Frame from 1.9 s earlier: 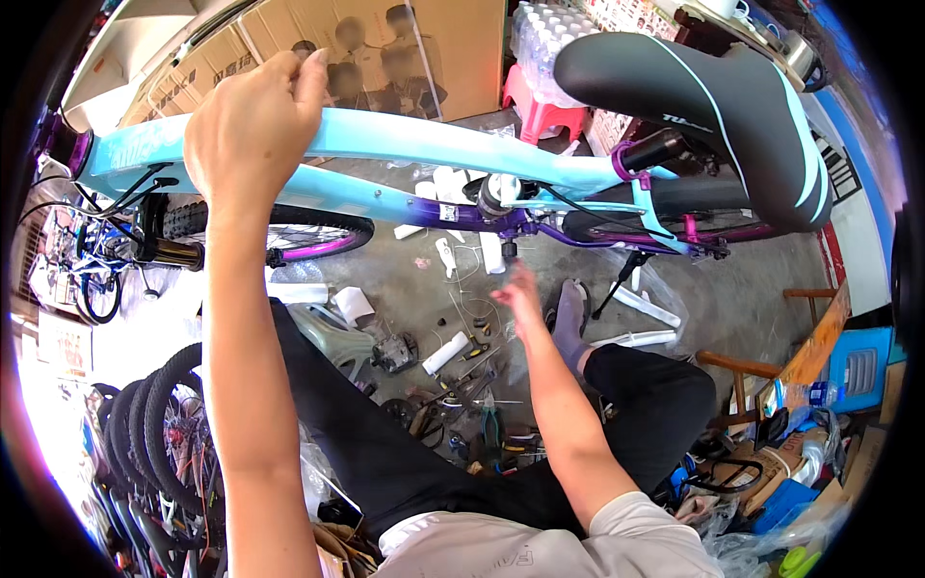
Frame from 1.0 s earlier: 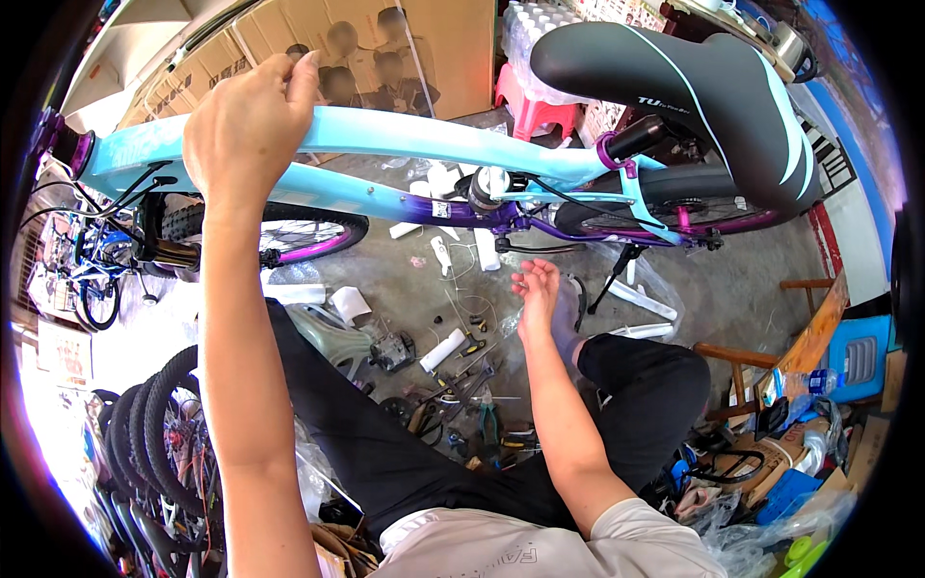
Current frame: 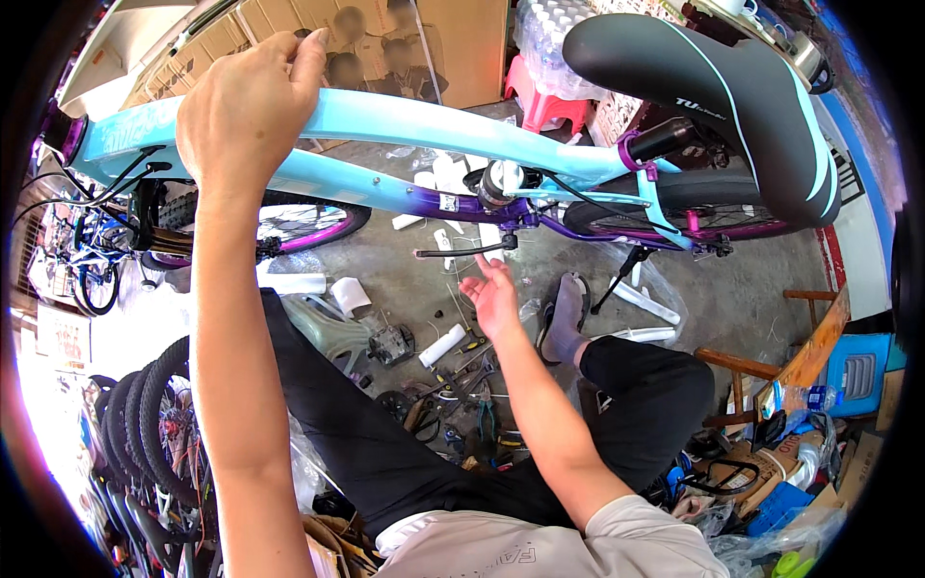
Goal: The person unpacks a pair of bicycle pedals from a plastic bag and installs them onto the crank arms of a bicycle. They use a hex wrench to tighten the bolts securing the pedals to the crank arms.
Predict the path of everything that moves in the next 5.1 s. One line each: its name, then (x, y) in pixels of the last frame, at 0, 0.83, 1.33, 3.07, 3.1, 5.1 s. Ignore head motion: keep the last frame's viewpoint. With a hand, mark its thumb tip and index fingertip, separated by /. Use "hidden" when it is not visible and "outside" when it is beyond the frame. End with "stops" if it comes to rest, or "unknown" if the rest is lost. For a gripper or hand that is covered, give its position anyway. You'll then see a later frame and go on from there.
light blue and purple bicycle: (462, 182) (457, 184) (486, 177) (446, 199) (445, 197) hidden
black crank arm: (462, 251) (467, 251) (474, 255) (456, 272) (454, 272) (461, 248)
left hand: (316, 41)/(291, 61) (324, 55)/(296, 81) (108, 326)/(54, 247) unknown
right hand: (484, 270)/(487, 260) (502, 233)/(497, 245) (505, 224)/(512, 231) (479, 278)/(495, 243) (473, 281)/(487, 244) (485, 308)/(480, 308)

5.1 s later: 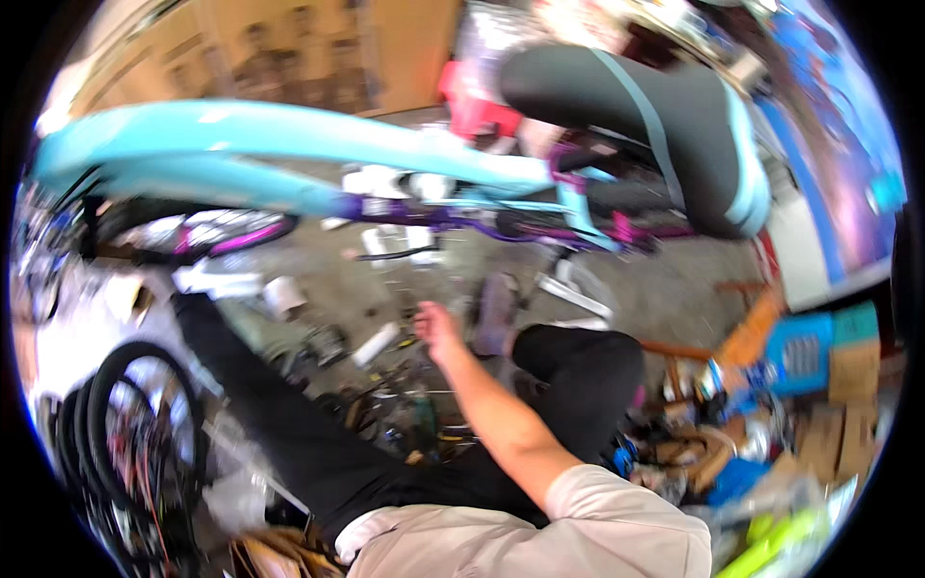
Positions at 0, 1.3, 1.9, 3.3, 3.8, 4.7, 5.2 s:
black pedal with orange reflectors: hidden hidden hidden (453, 309) (444, 313) (429, 326) (436, 333)
black pedal with orange reflectors: hidden hidden hidden (433, 300) (426, 308) (411, 322) (418, 329)
clear plastic pedal bag: (327, 344) (327, 344) (336, 343) (441, 303) (434, 309) (422, 323) (427, 326)
right hand: (427, 305)/(422, 305) (512, 231)/(507, 226) (487, 260)/(476, 237) (459, 289)/(451, 283) (459, 288)/(448, 281) (436, 295)/(436, 294) (438, 302)/(444, 297)

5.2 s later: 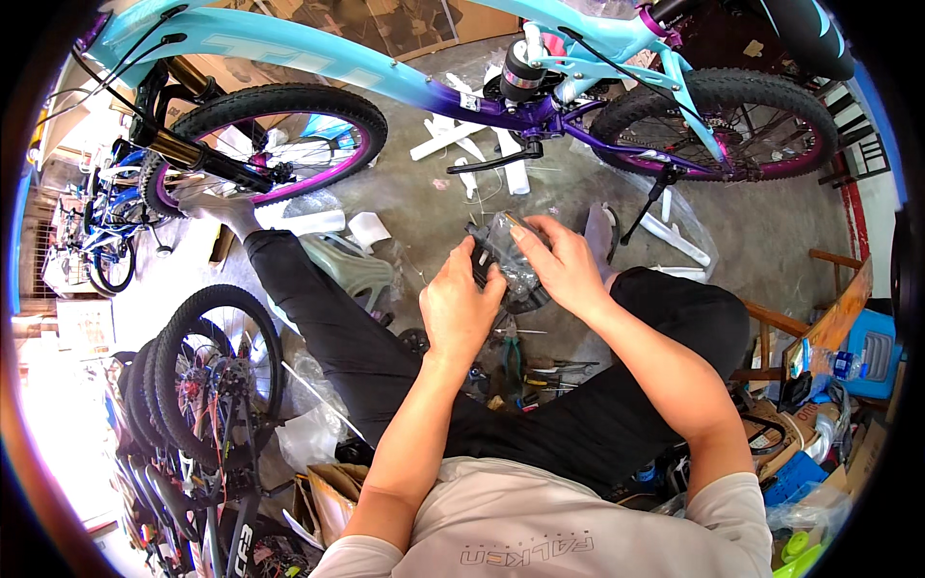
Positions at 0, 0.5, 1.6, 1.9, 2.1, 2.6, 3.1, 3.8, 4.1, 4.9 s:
black pedal with orange reflectors: (515, 269) (508, 279) (523, 240) (524, 231) (520, 235) (523, 241) (534, 231) stops
black pedal with orange reflectors: (494, 264) (488, 277) (503, 240) (505, 228) (499, 230) (500, 237) (513, 224) stops
clear plastic pedal bag: (504, 260) (498, 272) (514, 236) (515, 227) (510, 230) (512, 237) (524, 226) stops
left hand: (490, 267)/(467, 241) (459, 264)/(457, 256) (462, 260)/(471, 273) (448, 253)/(434, 232) (506, 276)/(498, 244) (505, 275)/(502, 268) (485, 268)/(476, 253) (531, 274)/(516, 251) (523, 269)/(514, 260) (528, 273)/(520, 257)
right hand: (517, 233)/(524, 228) (514, 243)/(520, 237) (541, 212)/(537, 202) (543, 206)/(540, 196) (536, 214)/(534, 204) (536, 211)/(530, 210) (561, 194)/(545, 208) (549, 203)/(546, 204) (541, 209)/(543, 204) (547, 202)/(545, 207)

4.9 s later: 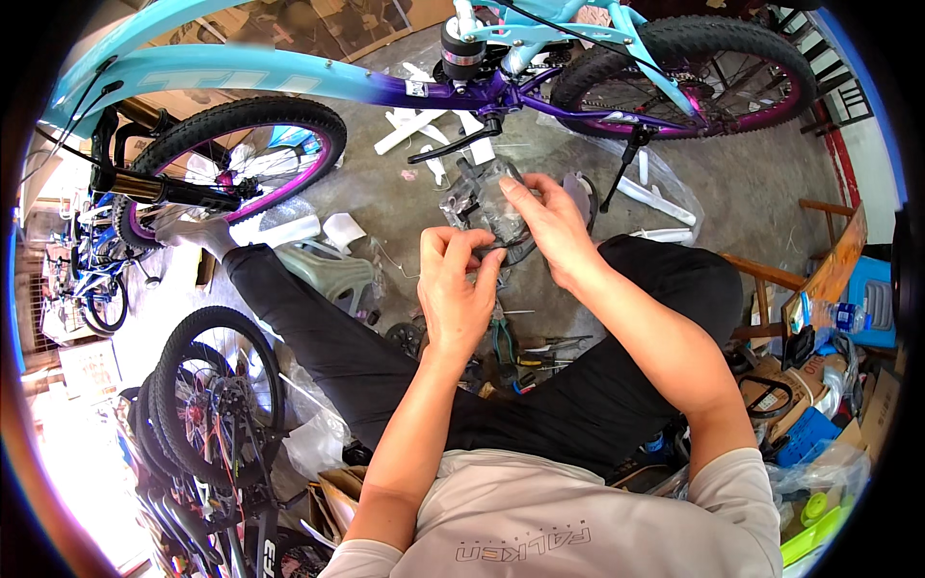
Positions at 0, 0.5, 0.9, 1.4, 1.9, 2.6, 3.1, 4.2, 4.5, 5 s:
black pedal with orange reflectors: (493, 211) (494, 212) (506, 200) (495, 213) (492, 206) (484, 227) (462, 227) (472, 234) (480, 231) (483, 222)
black pedal with orange reflectors: (470, 204) (471, 205) (486, 198) (475, 215) (471, 209) (464, 235) (443, 221) (449, 242) (456, 237) (459, 226)
clear plastic pedal bag: (484, 207) (485, 208) (496, 199) (486, 210) (488, 202) (472, 220) (422, 235) (399, 254) (374, 237) (365, 192)
left hand: (496, 255)/(485, 240) (491, 260)/(484, 256) (475, 252)/(461, 253) (452, 252)/(447, 253) (434, 285)/(416, 264) (429, 238)/(458, 230) (432, 242)/(435, 235) (382, 237)/(384, 238) (342, 230)/(344, 230) (338, 220)/(322, 217)
right hand: (506, 180)/(508, 184) (509, 178)/(505, 187) (529, 163)/(519, 180) (522, 174)/(505, 182) (520, 175)/(505, 178) (505, 185)/(487, 191) (475, 258)/(465, 219) (462, 266)/(452, 211) (464, 260)/(456, 214) (467, 247)/(467, 200)

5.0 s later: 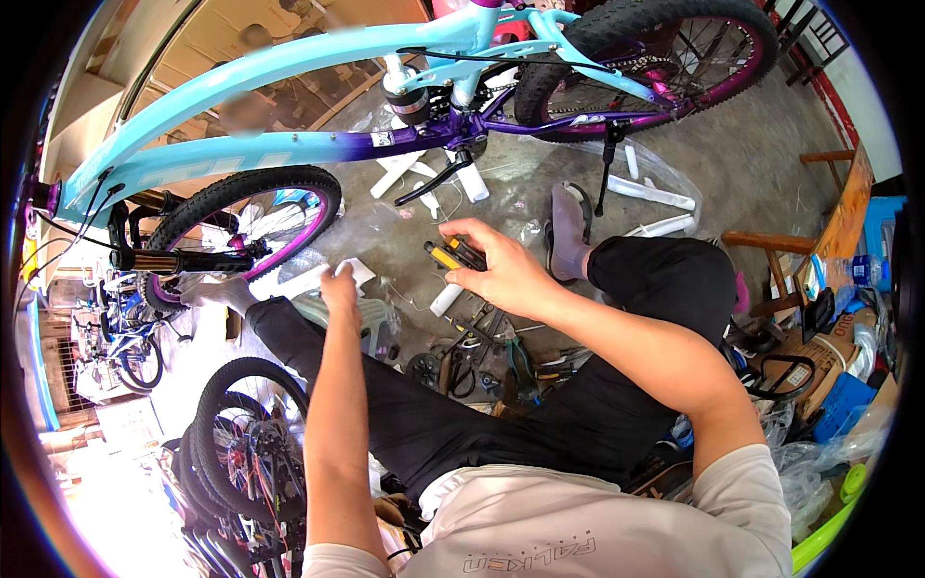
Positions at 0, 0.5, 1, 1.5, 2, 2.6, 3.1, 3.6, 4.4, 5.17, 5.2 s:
black pedal with orange reflectors: (467, 251) (447, 254) (437, 280) (451, 287) (456, 277) (462, 273) (459, 272) (458, 275) (464, 265) (454, 249) (455, 249)
black pedal with orange reflectors: (445, 259) (404, 279) (409, 307) (419, 317) (404, 327) (413, 328) (412, 326) (409, 329) (439, 312) (410, 257) (410, 257)
left hand: (350, 263)/(337, 262) (415, 297)/(452, 264) (436, 300)/(401, 264) (446, 296)/(421, 259) (446, 290)/(425, 250) (450, 281)/(437, 236) (449, 279)/(436, 235) (446, 282)/(434, 236) (443, 304)/(447, 308) (460, 333)/(462, 337) (464, 333)/(467, 338)
right hand: (454, 277)/(450, 233) (458, 286)/(438, 222) (462, 312)/(455, 268) (471, 320)/(466, 283) (463, 345)/(474, 279) (469, 339)/(485, 277) (468, 339)/(484, 278) (469, 344)/(485, 279) (469, 282)/(496, 255) (452, 250)/(475, 240) (452, 251)/(475, 240)

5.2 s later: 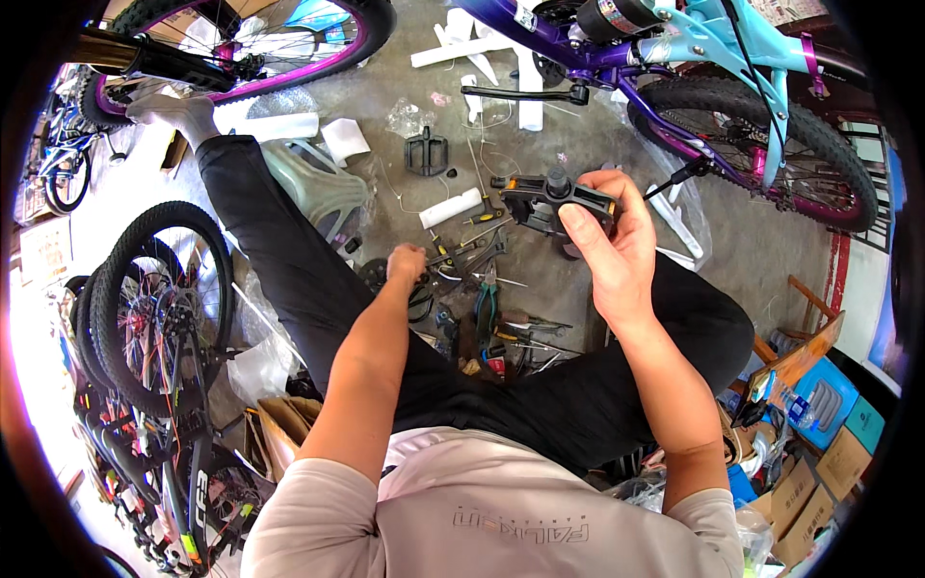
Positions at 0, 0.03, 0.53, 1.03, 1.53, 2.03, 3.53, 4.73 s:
black crank arm: (520, 94) (520, 94) (520, 94) (520, 94) (520, 94) (518, 94) (596, 91) (596, 91)
black pedal with orange reflectors: (556, 207) (558, 207) (546, 206) (546, 209) (554, 226) (544, 228) (537, 173) (560, 136)
left hand: (420, 248)/(418, 252) (424, 251)/(423, 255) (439, 258)/(441, 263) (428, 255)/(427, 258) (433, 256)/(431, 261) (443, 83)/(462, 92) (470, 160)/(500, 162) (537, 148)/(539, 145)
right hand: (561, 210)/(583, 208) (560, 211)/(582, 209) (552, 209)/(572, 206) (561, 201)/(568, 193) (582, 183)/(568, 189) (574, 185)/(563, 196) (579, 140)/(576, 140) (574, 97)/(564, 94)

